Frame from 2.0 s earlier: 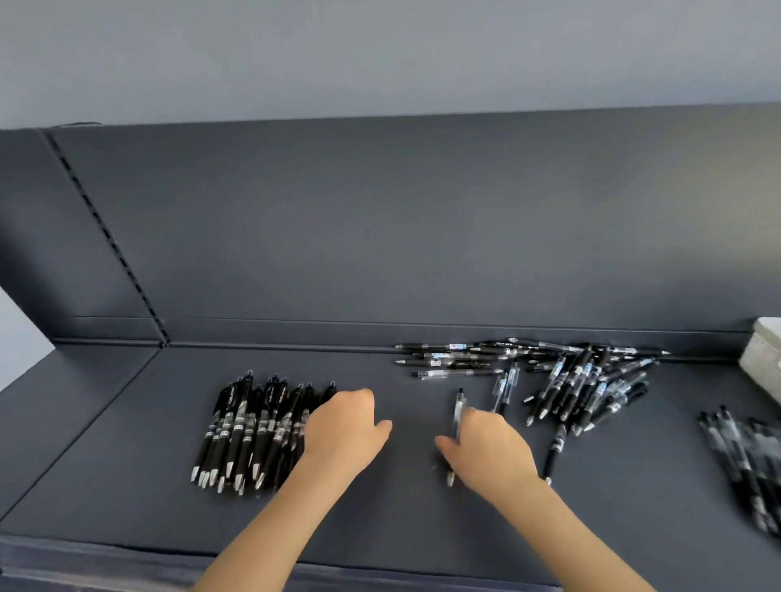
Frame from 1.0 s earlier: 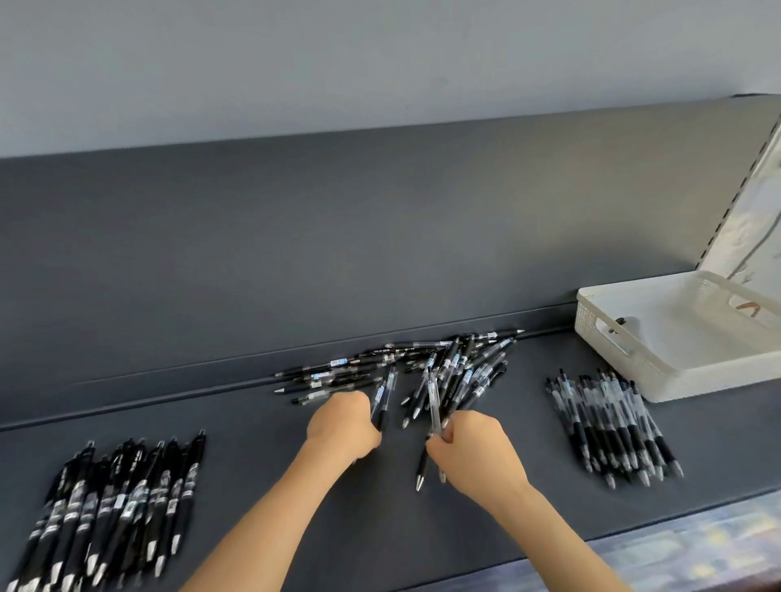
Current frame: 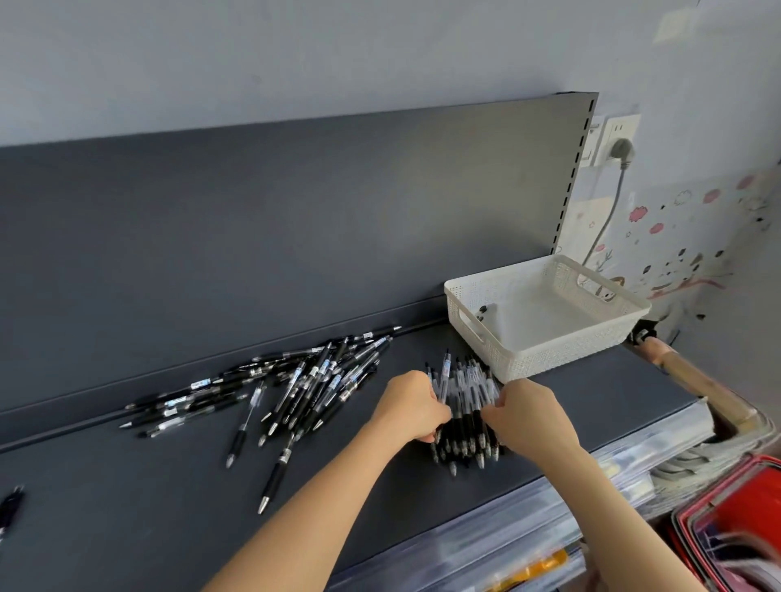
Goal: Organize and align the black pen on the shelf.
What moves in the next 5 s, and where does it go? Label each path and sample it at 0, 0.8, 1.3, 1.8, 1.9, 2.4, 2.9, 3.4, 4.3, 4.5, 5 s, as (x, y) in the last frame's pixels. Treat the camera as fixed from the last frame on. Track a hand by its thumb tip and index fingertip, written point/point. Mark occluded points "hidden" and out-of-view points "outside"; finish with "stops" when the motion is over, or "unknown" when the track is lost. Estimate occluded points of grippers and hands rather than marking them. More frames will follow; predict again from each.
clear pen with black grip: (244, 425) (244, 425) (251, 404) (241, 409) (238, 408) (233, 409) (245, 405) (256, 402) (451, 389) (455, 391) hidden
clear pen with black grip: hidden hidden hidden hidden hidden hidden (302, 396) (295, 401) (481, 385) (481, 386) hidden
left hand: (434, 410)/(437, 414) (391, 398)/(384, 405) (263, 422)/(245, 425) (217, 444)/(207, 449) (213, 442)/(205, 448) (211, 435)/(197, 445) (222, 438)/(213, 443) (235, 434)/(230, 441) (445, 409)/(441, 418) (456, 405)/(441, 412) (348, 414)/(349, 418)
right hand: (497, 411)/(514, 417) (450, 380)/(470, 399) (339, 425)/(352, 439) (290, 414)/(291, 422) (279, 405)/(280, 413) (289, 412)/(283, 407) (302, 403)/(302, 410) (309, 418)/(308, 418) (480, 394)/(508, 396) (483, 394)/(509, 395) (411, 417)/(423, 431)

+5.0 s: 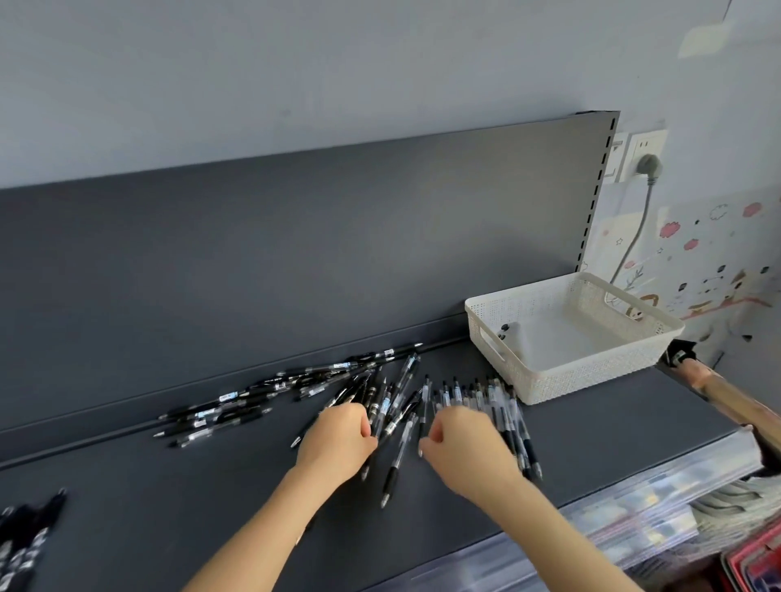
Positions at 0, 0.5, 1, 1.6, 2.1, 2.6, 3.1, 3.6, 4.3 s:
clear pen with black grip: (398, 461) (398, 461) (402, 454) (497, 405) hidden hidden hidden hidden hidden
clear pen with black grip: hidden hidden (375, 400) (475, 410) hidden hidden hidden hidden hidden
black pen with silver bands: (314, 489) (314, 489) (314, 489) (314, 489) (314, 486) (314, 483) (290, 462) (134, 500) outside
black pen with silver bands: hidden hidden hidden hidden hidden (343, 428) (313, 425) (125, 492) outside
left hand: (368, 431)/(368, 435) (362, 437)/(360, 443) (367, 439)/(360, 440) (463, 417)/(454, 432) (395, 427)/(398, 437) (304, 491)/(298, 489) (279, 465)/(275, 469) (119, 498)/(107, 517) outside
right hand: (430, 436)/(442, 451) (435, 448)/(428, 456) (402, 457)/(419, 461) (501, 415)/(524, 417) (454, 412)/(469, 427) (344, 443)/(353, 456) (321, 460)/(326, 469) (141, 519)/(136, 544) outside

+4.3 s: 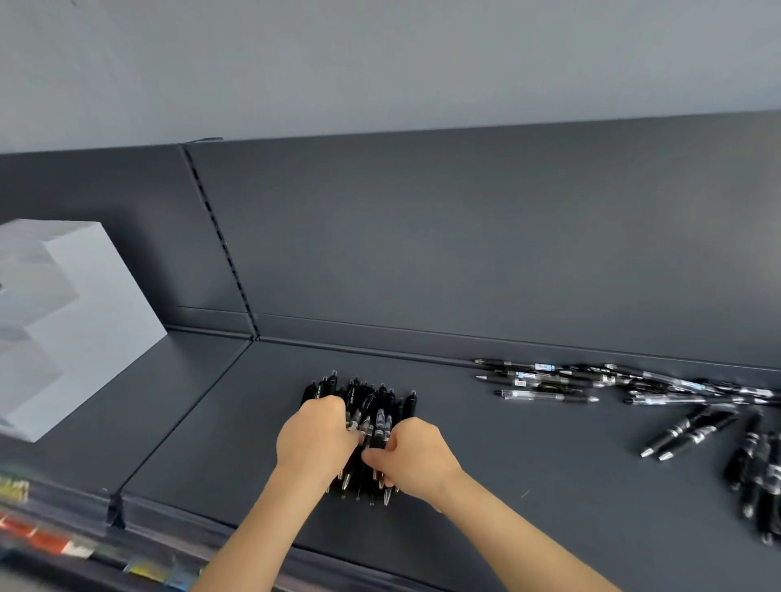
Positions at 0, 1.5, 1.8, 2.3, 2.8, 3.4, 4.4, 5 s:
black pen with silver bands: (674, 432) (668, 443) (661, 442) (504, 413) (342, 408) hidden hidden hidden
black pen with silver bands: (698, 436) (703, 437) (693, 435) (536, 431) (408, 437) (408, 441) hidden hidden
clear pen with black grip: (545, 395) (545, 395) (545, 395) (545, 395) (545, 395) (545, 395) (545, 395) (605, 514)
clear pen with blue label: hidden hidden hidden hidden hidden hidden (548, 410) (599, 455)
left hand: (353, 422)/(338, 428) (649, 450)/(646, 437) (632, 459)/(633, 455) (489, 442)/(479, 432) (319, 432)/(314, 427) (376, 397)/(369, 401) (512, 384)/(518, 388) (575, 536)/(565, 508)
right hand: (373, 451)/(396, 465) (695, 457)/(696, 464) (694, 464)/(696, 463) (545, 464)/(551, 475) (411, 459)/(418, 468) (436, 440)/(438, 455) (580, 416)/(583, 412) (633, 478)/(632, 477)

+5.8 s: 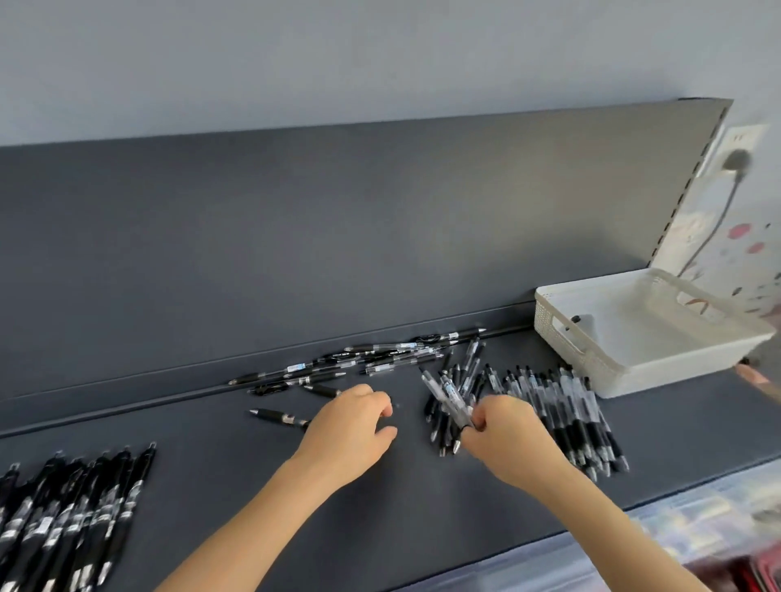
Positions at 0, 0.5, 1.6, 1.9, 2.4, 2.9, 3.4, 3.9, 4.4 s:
clear pen with black grip: (445, 402) (553, 391) hidden hidden hidden hidden hidden hidden hidden
clear pen with blue label: (458, 398) (561, 389) hidden hidden hidden hidden hidden hidden hidden
black pen with silver bands: hidden hidden (435, 376) (404, 379) (208, 433) (18, 509) hidden hidden hidden
black pen with silver bands: (469, 407) (469, 407) (462, 416) (460, 407) (262, 465) (85, 513) hidden hidden hidden
black pen with silver bands: (287, 419) (287, 419) (287, 419) (287, 419) (287, 419) (287, 419) (287, 419) (305, 425) (236, 421)
black pen with silver bands: (325, 391) (325, 391) (325, 391) (325, 391) (325, 391) (325, 391) (325, 391) (328, 390) (291, 393)
left hand: (395, 415)/(395, 404) (453, 403)/(450, 400) (401, 414)/(415, 410) (392, 378)/(391, 376) (201, 445)/(187, 454) (18, 507)/outside (109, 449)/(96, 454) (282, 419)/(292, 413) (198, 425)/(208, 427)
right hand: (472, 430)/(491, 432) (568, 405)/(581, 401) (463, 407)/(481, 413) (464, 409)/(477, 415) (268, 467)/(274, 473) (103, 505)/(103, 513) (188, 467)/(192, 478) (351, 389)/(346, 393) (321, 387)/(313, 382)

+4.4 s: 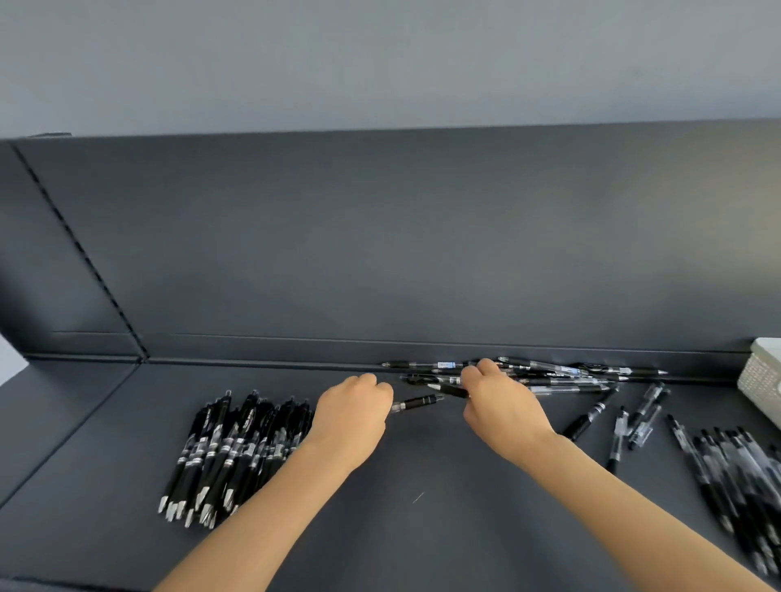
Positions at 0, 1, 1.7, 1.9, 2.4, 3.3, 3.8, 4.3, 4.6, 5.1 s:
black pen with silver bands: (405, 405) (215, 448) hidden hidden hidden hidden hidden hidden hidden hidden
black pen with silver bands: (456, 392) (249, 443) hidden hidden hidden hidden hidden hidden hidden hidden
clear pen with black grip: hidden hidden hidden hidden (431, 399) (417, 434) (425, 433) (558, 455) (740, 483) outside
clear pen with black grip: hidden hidden hidden hidden (462, 371) (501, 422) (514, 446) (627, 467) outside outside
left hand: (369, 399)/(376, 404) (220, 431)/(210, 437) (398, 368)/(418, 359) (405, 372)/(419, 369) (415, 389)/(414, 395) (417, 431)/(413, 430) (422, 430)/(421, 436) (557, 448)/(558, 455) (733, 473)/(738, 481) (778, 469)/(765, 472)
right hand: (483, 393)/(473, 385) (314, 472)/(278, 457) (476, 380)/(462, 374) (483, 384)/(472, 382) (496, 385)/(476, 372) (517, 418)/(498, 417) (517, 445)/(511, 437) (617, 464)/(628, 467) outside outside

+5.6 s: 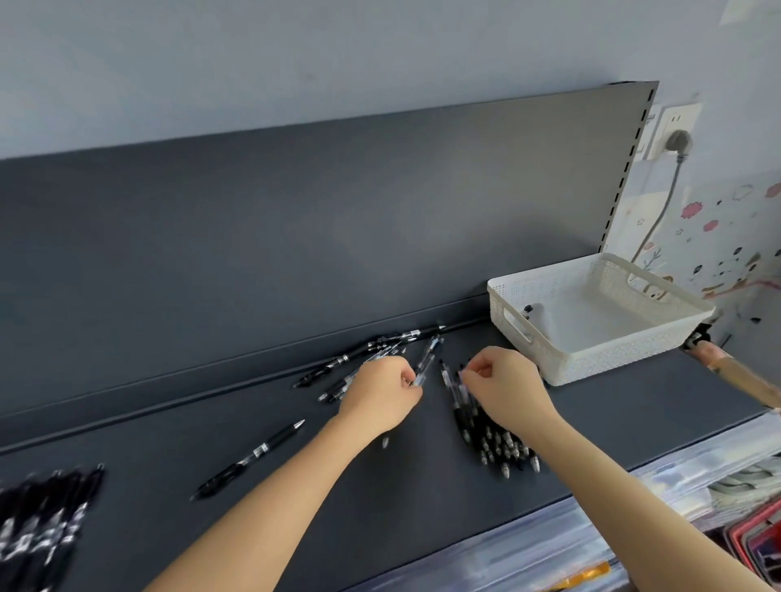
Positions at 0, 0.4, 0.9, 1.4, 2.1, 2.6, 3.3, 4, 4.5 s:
black pen with silver bands: (250, 459) (274, 439) (257, 438) (258, 439) (94, 493) hidden hidden hidden hidden
clear pen with black grip: hidden hidden (349, 376) (342, 398) (200, 464) (206, 475) (477, 374) hidden hidden
left hand: (412, 384)/(415, 379) (281, 428)/(276, 420) (250, 442)/(279, 441) (264, 437)/(242, 449) (88, 514)/(79, 531) (115, 502)/(93, 510) (356, 423)/(343, 412) (366, 401)/(360, 390) (337, 403)/(340, 397)
right hand: (469, 370)/(468, 377) (382, 403)/(376, 409) (358, 371)/(352, 375) (348, 402)/(352, 392) (207, 472)/(210, 472) (219, 480)/(215, 477) (492, 385)/(498, 396) (454, 395)/(462, 404) (394, 409)/(409, 412)

